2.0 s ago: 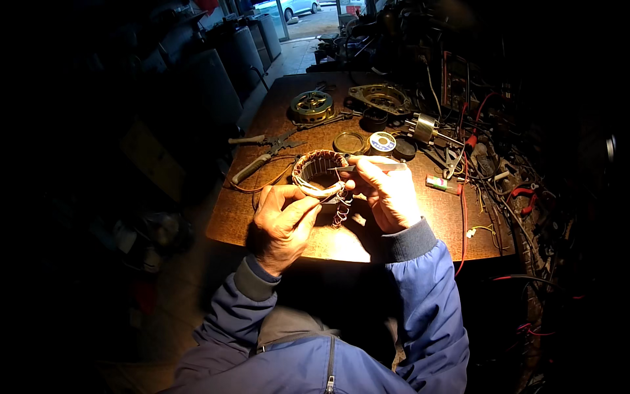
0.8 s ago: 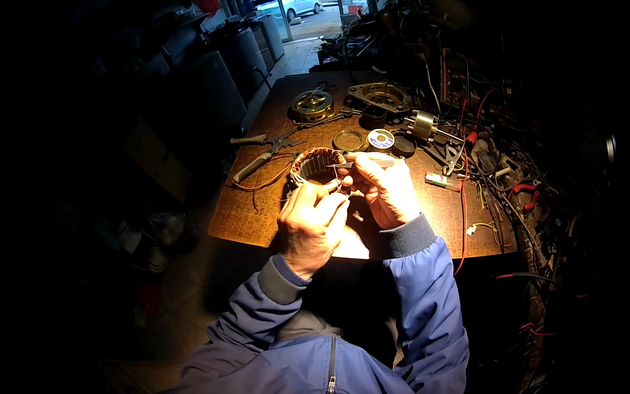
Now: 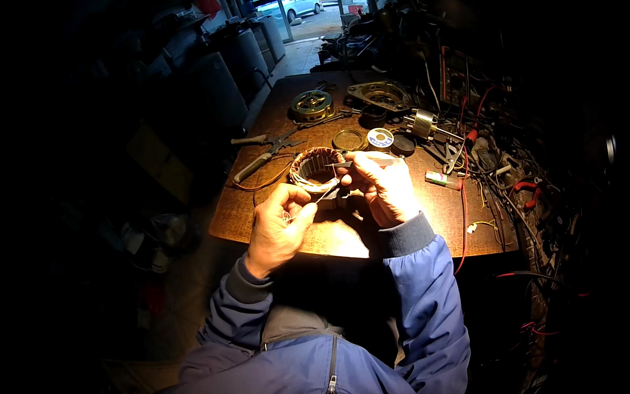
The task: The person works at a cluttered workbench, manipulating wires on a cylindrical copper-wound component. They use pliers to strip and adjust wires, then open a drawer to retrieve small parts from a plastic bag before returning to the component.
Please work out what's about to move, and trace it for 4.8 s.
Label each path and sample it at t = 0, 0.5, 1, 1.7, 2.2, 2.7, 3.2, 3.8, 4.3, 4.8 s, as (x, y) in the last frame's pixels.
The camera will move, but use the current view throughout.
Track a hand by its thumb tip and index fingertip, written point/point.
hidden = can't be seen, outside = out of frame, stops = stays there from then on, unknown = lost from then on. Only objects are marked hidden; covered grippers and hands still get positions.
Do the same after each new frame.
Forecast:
copper-wound motor stator: (317, 174) (318, 174) (319, 175) (320, 173) (323, 176) (330, 175) stops
metal tweezers: (362, 164) (363, 164) (364, 164) (365, 164) (367, 166) (381, 166) (381, 207) (377, 205) (378, 203) (366, 212)
tangled binding string: (317, 201) (318, 200) (321, 206) (348, 211) stops
left hand: (313, 206)/(307, 198) (311, 205)/(308, 205) (315, 214)/(312, 211) (301, 175)/(304, 164) (332, 175)/(348, 154) (329, 177)/(340, 167) (329, 174)/(333, 169) stops
right hand: (359, 157)/(349, 156) (360, 159)/(350, 156) (360, 158)/(349, 156) (360, 159)/(350, 157) (359, 160)/(350, 158) (384, 159)/(378, 160) (370, 202)/(366, 195) (357, 203)/(359, 192) (358, 203)/(360, 192) (348, 207)/(348, 194)

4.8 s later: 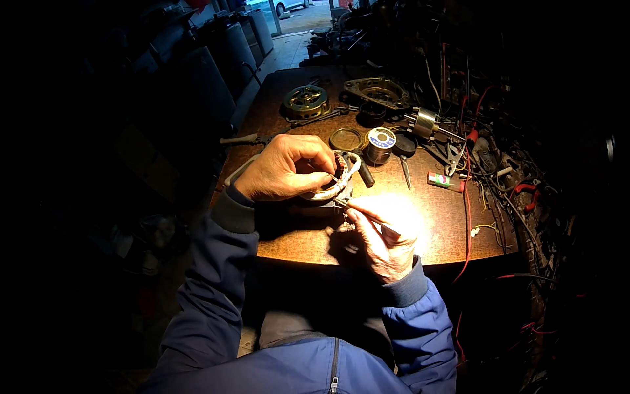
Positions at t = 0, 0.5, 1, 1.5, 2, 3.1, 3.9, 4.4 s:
metal tweezers: (370, 219) (377, 213) (368, 199) (367, 200) (359, 213) (402, 205) (386, 192) (386, 192)
right hand: (351, 214)/(351, 201) (355, 213)/(356, 200) (351, 200)/(349, 190) (348, 200)/(347, 191) (347, 209)/(349, 197) (392, 197)/(398, 183) (403, 290)/(404, 290) (463, 263)/(459, 251)

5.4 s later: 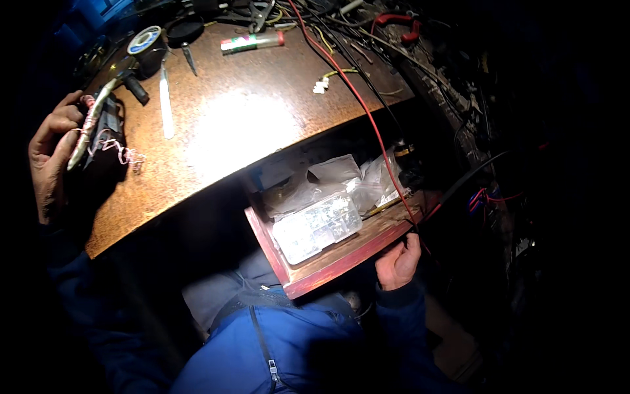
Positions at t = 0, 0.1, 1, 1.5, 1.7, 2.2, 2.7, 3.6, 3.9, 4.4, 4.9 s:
plastic bag of tan parts: (290, 193) (290, 193) (290, 193) (304, 207) (308, 211) stops
plastic bag of white parts: (337, 171) (337, 171) hidden hidden hidden hidden hidden (343, 187) (346, 187) (344, 201) (349, 195)
right hand: (409, 228)/(399, 212) (411, 234)/(402, 219) (310, 220)/(311, 194) (321, 212)/(331, 207) (321, 186)/(324, 184) (321, 191)/(323, 182) (337, 215)/(328, 209) (347, 193)/(356, 191) (370, 179)/(375, 169) (367, 194)/(367, 193) (386, 199)/(374, 181)

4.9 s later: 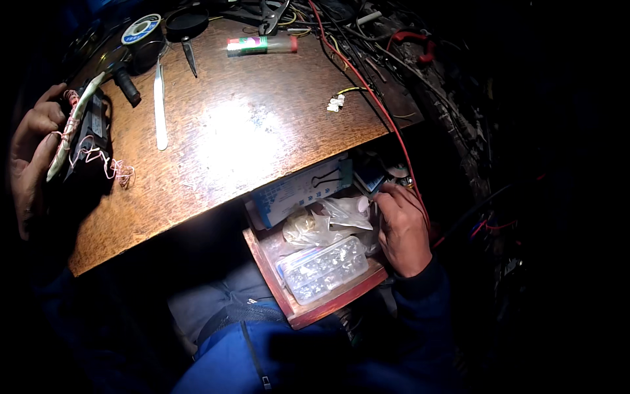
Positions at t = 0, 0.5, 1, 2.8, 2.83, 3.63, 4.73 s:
metal tweezers: (159, 106) (159, 106) (159, 106) (159, 106) (159, 106) hidden (142, 48)
left hand: (57, 140)/(57, 135) (62, 141)/(61, 138) (63, 138)/(61, 140) (83, 140)/(79, 130) (82, 140)/(79, 128) (74, 144)/(72, 137) (67, 138)/(69, 140)
right hand: (383, 219)/(373, 201) (375, 210)/(373, 188) (393, 280)/(397, 279) (194, 170)/(182, 149) (194, 126)/(178, 106) (189, 87)/(177, 88) (118, 73)/(113, 45)

